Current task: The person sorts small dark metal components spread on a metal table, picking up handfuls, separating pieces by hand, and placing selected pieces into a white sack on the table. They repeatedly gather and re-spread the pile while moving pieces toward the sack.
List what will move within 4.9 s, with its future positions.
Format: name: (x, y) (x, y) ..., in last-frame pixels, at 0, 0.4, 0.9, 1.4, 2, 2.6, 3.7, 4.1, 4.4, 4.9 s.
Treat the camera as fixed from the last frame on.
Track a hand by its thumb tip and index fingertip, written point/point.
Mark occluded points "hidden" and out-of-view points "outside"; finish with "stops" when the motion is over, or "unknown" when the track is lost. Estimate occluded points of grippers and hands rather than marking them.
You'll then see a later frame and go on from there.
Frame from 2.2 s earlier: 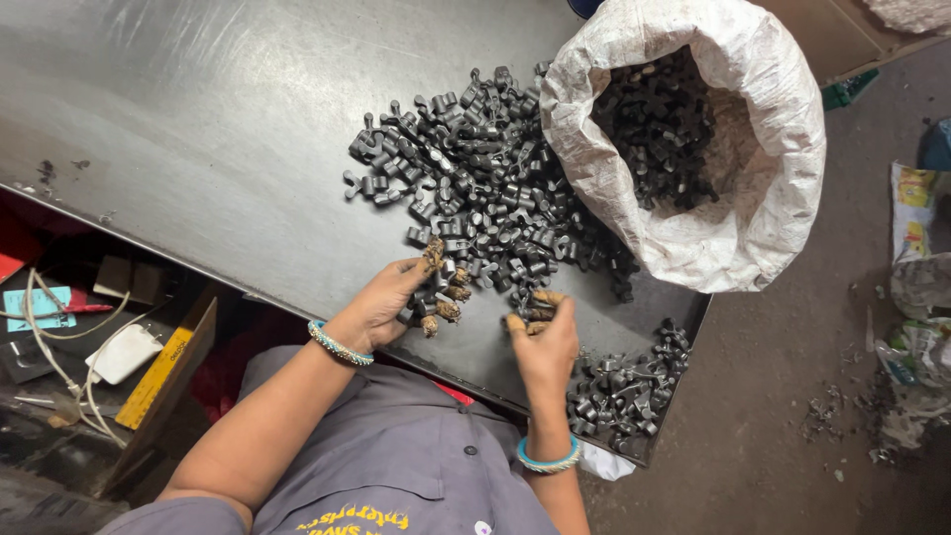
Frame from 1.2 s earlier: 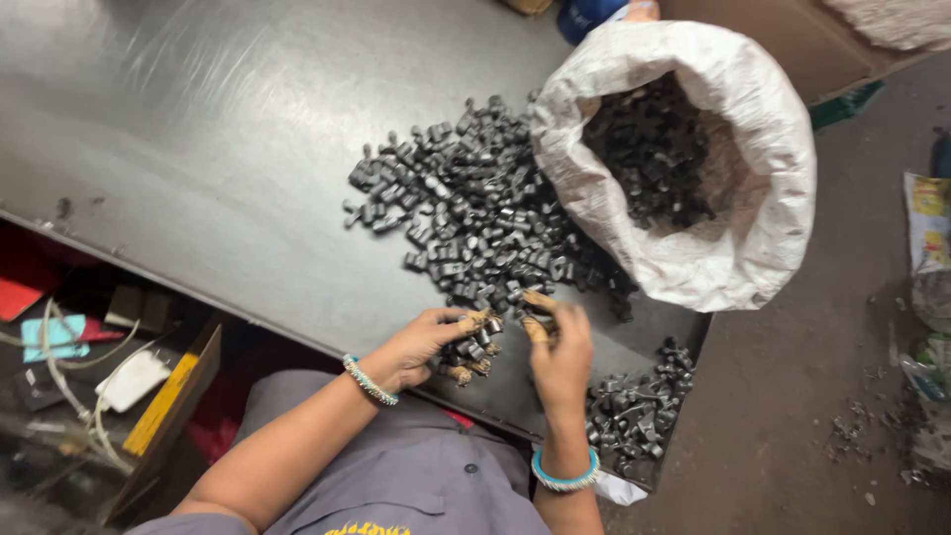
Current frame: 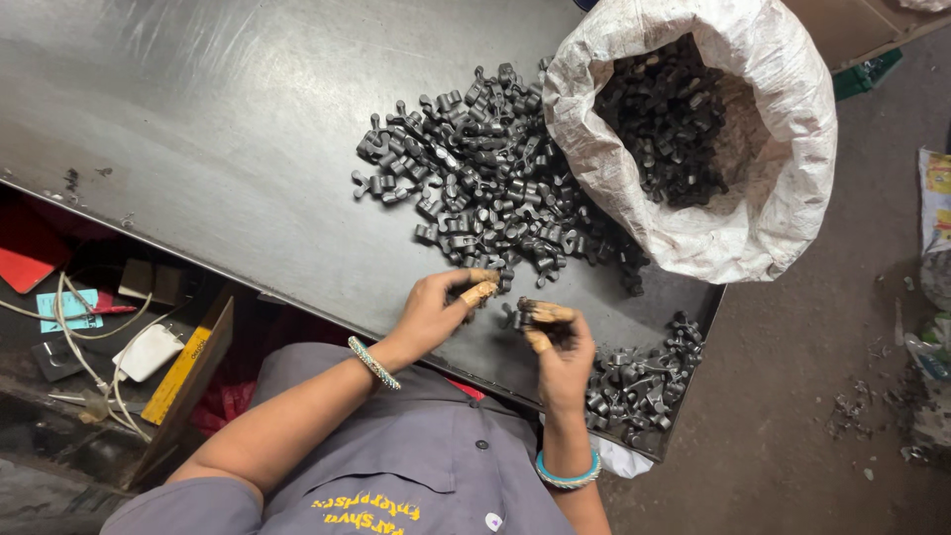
small bunch of dark metal components: (523, 317) (538, 326) (520, 320) (760, 410) hidden hidden hidden hidden hidden hidden
handful of dark metal components: hidden hidden hidden hidden hidden hidden (523, 322) (525, 329) (484, 327) (456, 282)
left hand: (489, 289)/(498, 276) (497, 288)/(519, 303) (502, 304)/(516, 308) (432, 276)/(433, 230) (446, 268)/(441, 226) (426, 262)/(426, 217) (505, 298)/(511, 305) (510, 309)/(516, 313) (496, 283)/(515, 301) (463, 282)/(468, 262)
right hand: (529, 325)/(543, 309) (556, 333)/(565, 310) (537, 325)/(541, 302) (746, 375)/(772, 384) (745, 356)/(781, 351) (477, 279)/(479, 248) (550, 336)/(560, 315) (554, 335)/(559, 323) (521, 344)/(541, 331) (534, 323)/(560, 304)

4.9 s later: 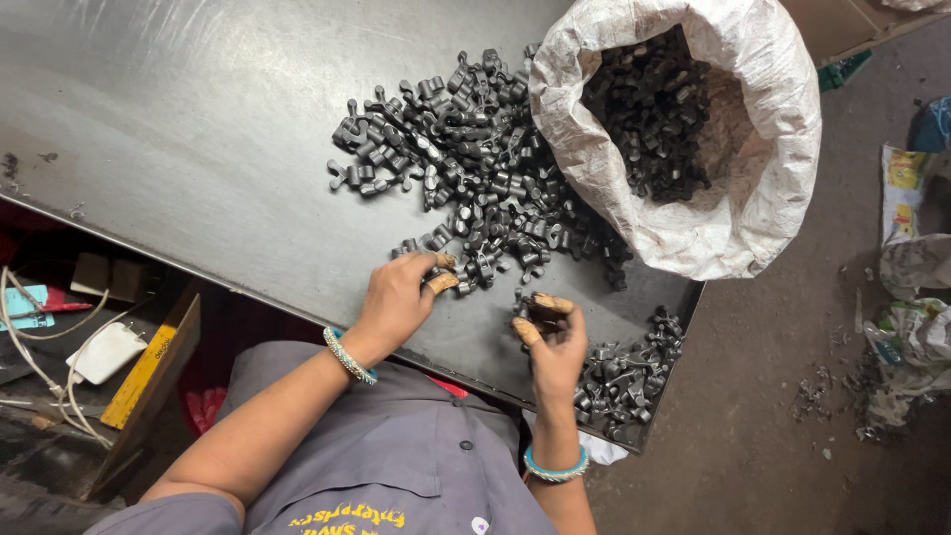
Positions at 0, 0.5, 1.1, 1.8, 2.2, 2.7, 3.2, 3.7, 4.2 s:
handful of dark metal components: (438, 276) (459, 306) (419, 289) (464, 322) (411, 289) (432, 303) (431, 306) (458, 297) (467, 318)
small bunch of dark metal components: hidden hidden hidden hidden (486, 317) (521, 323) (540, 333) hidden hidden
left hand: (445, 276)/(450, 256) (491, 292)/(491, 307) (435, 239)/(455, 255) (471, 270)/(493, 289) (429, 237)/(449, 248) (452, 247)/(472, 267) (451, 249)/(476, 274) (429, 232)/(490, 268) (455, 245)/(499, 279)
right hand: (517, 317)/(543, 298) (544, 324)/(539, 310) (509, 288)/(524, 272) (517, 314)/(516, 300) (488, 333)/(503, 309) (509, 330)/(533, 309) (564, 338)/(549, 312) (610, 281)/(639, 250) (494, 317)/(504, 295)

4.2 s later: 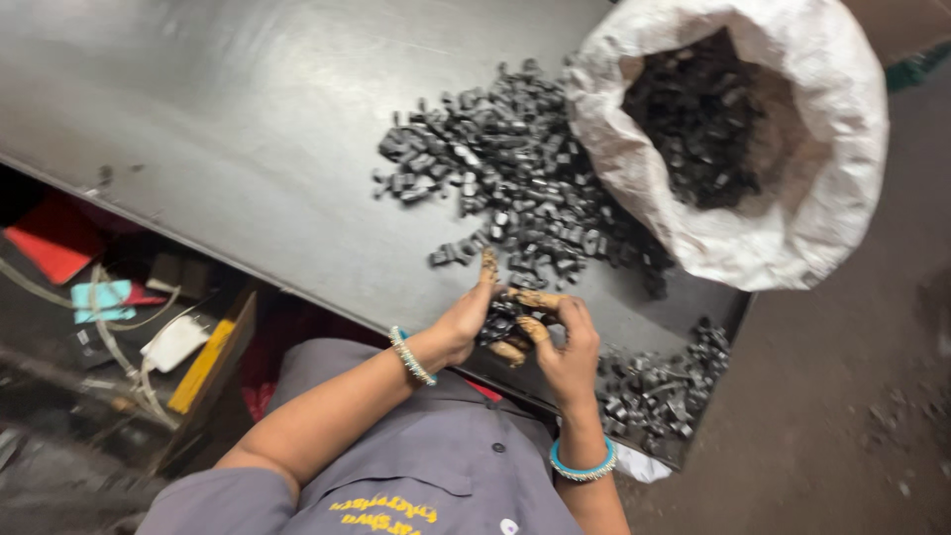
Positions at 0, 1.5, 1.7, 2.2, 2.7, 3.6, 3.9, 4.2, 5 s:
small bunch of dark metal components: hidden hidden (529, 279) (544, 333) (569, 325) (568, 329) (552, 334) (536, 310) (561, 335)
left hand: (493, 250)/(537, 285) (450, 283)/(451, 223) (462, 280)/(468, 213) (493, 306)/(497, 274) (532, 299)/(534, 286) (538, 309)/(553, 324) (524, 296)/(542, 313) (503, 271)/(505, 269) (526, 307)/(520, 284)
right hand: (530, 323)/(541, 301) (645, 324)/(668, 312) (517, 298)/(536, 270) (540, 347)/(547, 322) (578, 333)/(597, 317) (594, 324)/(581, 313) (575, 325)/(565, 318) (513, 320)/(553, 303) (540, 342)/(576, 332)

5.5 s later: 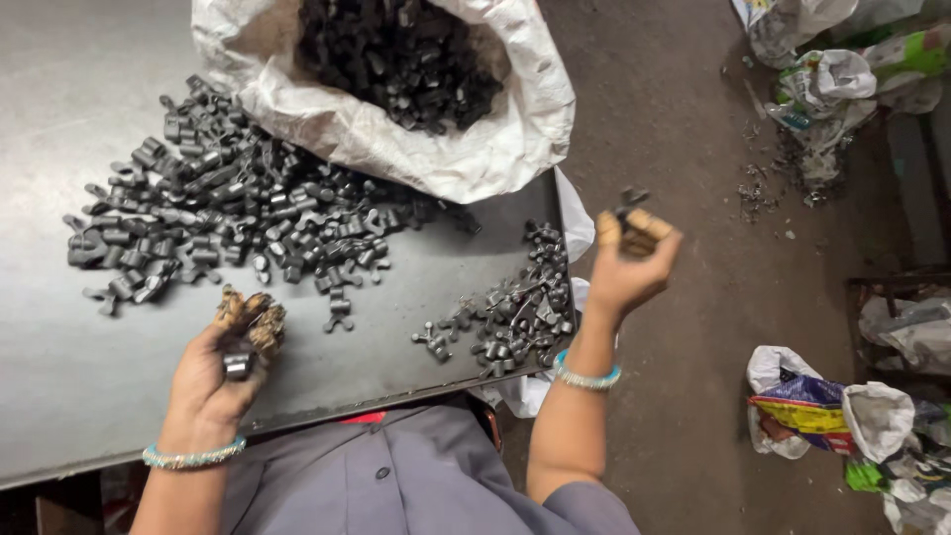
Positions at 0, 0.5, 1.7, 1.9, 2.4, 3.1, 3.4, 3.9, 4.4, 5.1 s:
handful of dark metal components: hidden hidden (363, 344) (365, 344) (300, 348) (339, 335) (347, 340) (330, 344) (271, 337) (323, 339)
left hand: (237, 283)/(262, 279) (288, 290)/(260, 269) (363, 296)/(390, 299) (366, 299)/(393, 301) (294, 284)/(328, 293) (336, 287)/(362, 281) (342, 285)/(376, 296) (315, 288)/(359, 296) (240, 278)/(296, 273) (301, 287)/(344, 287)
right hand: (601, 209)/(633, 216) (519, 223)/(537, 211) (409, 297)/(409, 270) (412, 289)/(412, 275) (352, 245)/(331, 216) (400, 288)/(395, 255) (404, 277)/(391, 265) (360, 281)/(355, 268) (364, 315)/(366, 283) (397, 290)/(392, 262)

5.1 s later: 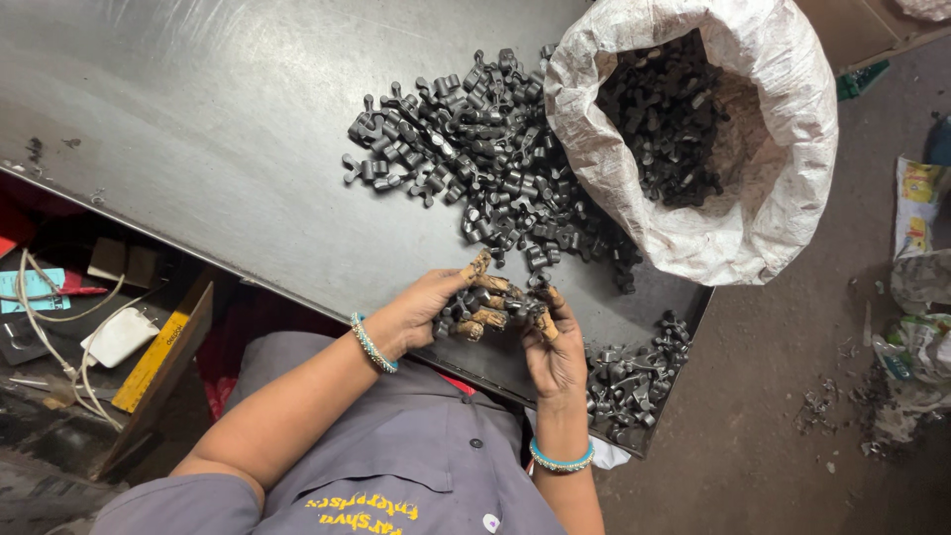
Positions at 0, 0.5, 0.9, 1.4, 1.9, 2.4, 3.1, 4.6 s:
handful of dark metal components: (467, 308) (468, 315) (456, 309) (484, 338) (481, 340) (473, 333) (472, 331) hidden
small bunch of dark metal components: hidden hidden (545, 282) (541, 318) (536, 316) (565, 314) (572, 311) (691, 335)
left hand: (482, 258)/(505, 277) (490, 263)/(516, 285) (484, 265)/(503, 275) (512, 292)/(524, 306) (512, 298)/(525, 309) (506, 286)/(523, 307) (504, 284)/(521, 300) (373, 202)/(361, 53)
right hand: (543, 307)/(549, 281) (530, 287)/(536, 272) (522, 272)/(539, 253) (559, 318)/(567, 293) (556, 308)/(543, 293) (577, 319)/(591, 306) (589, 300)/(589, 287) (673, 312)/(688, 305)

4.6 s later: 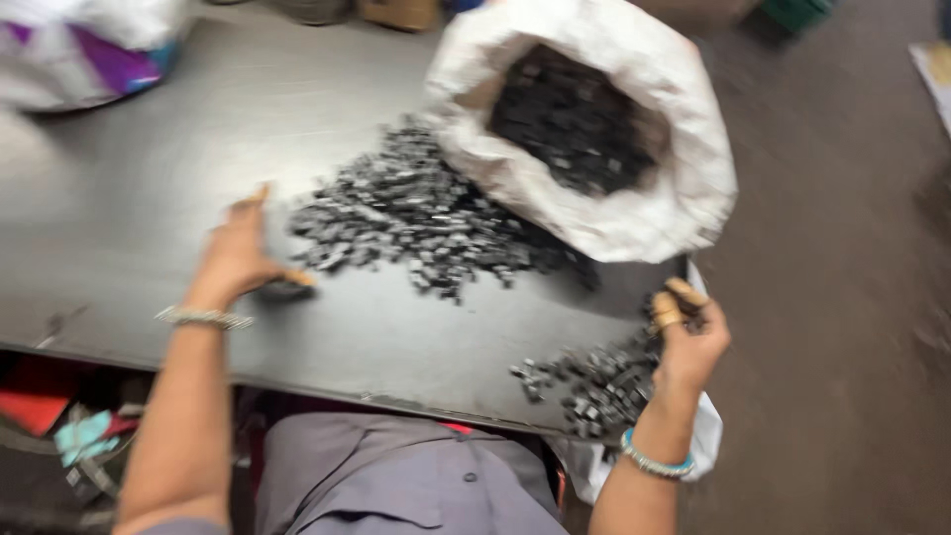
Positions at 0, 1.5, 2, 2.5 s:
small bunch of dark metal components: hidden (502, 312) (509, 323) (501, 338)
left hand: (325, 281)/(277, 163) (441, 350)/(401, 291) (466, 349)/(450, 316) (478, 353)/(471, 337)
right hand: (653, 292)/(666, 280) (514, 316)/(523, 290) (527, 323)/(527, 298) (521, 328)/(504, 315)

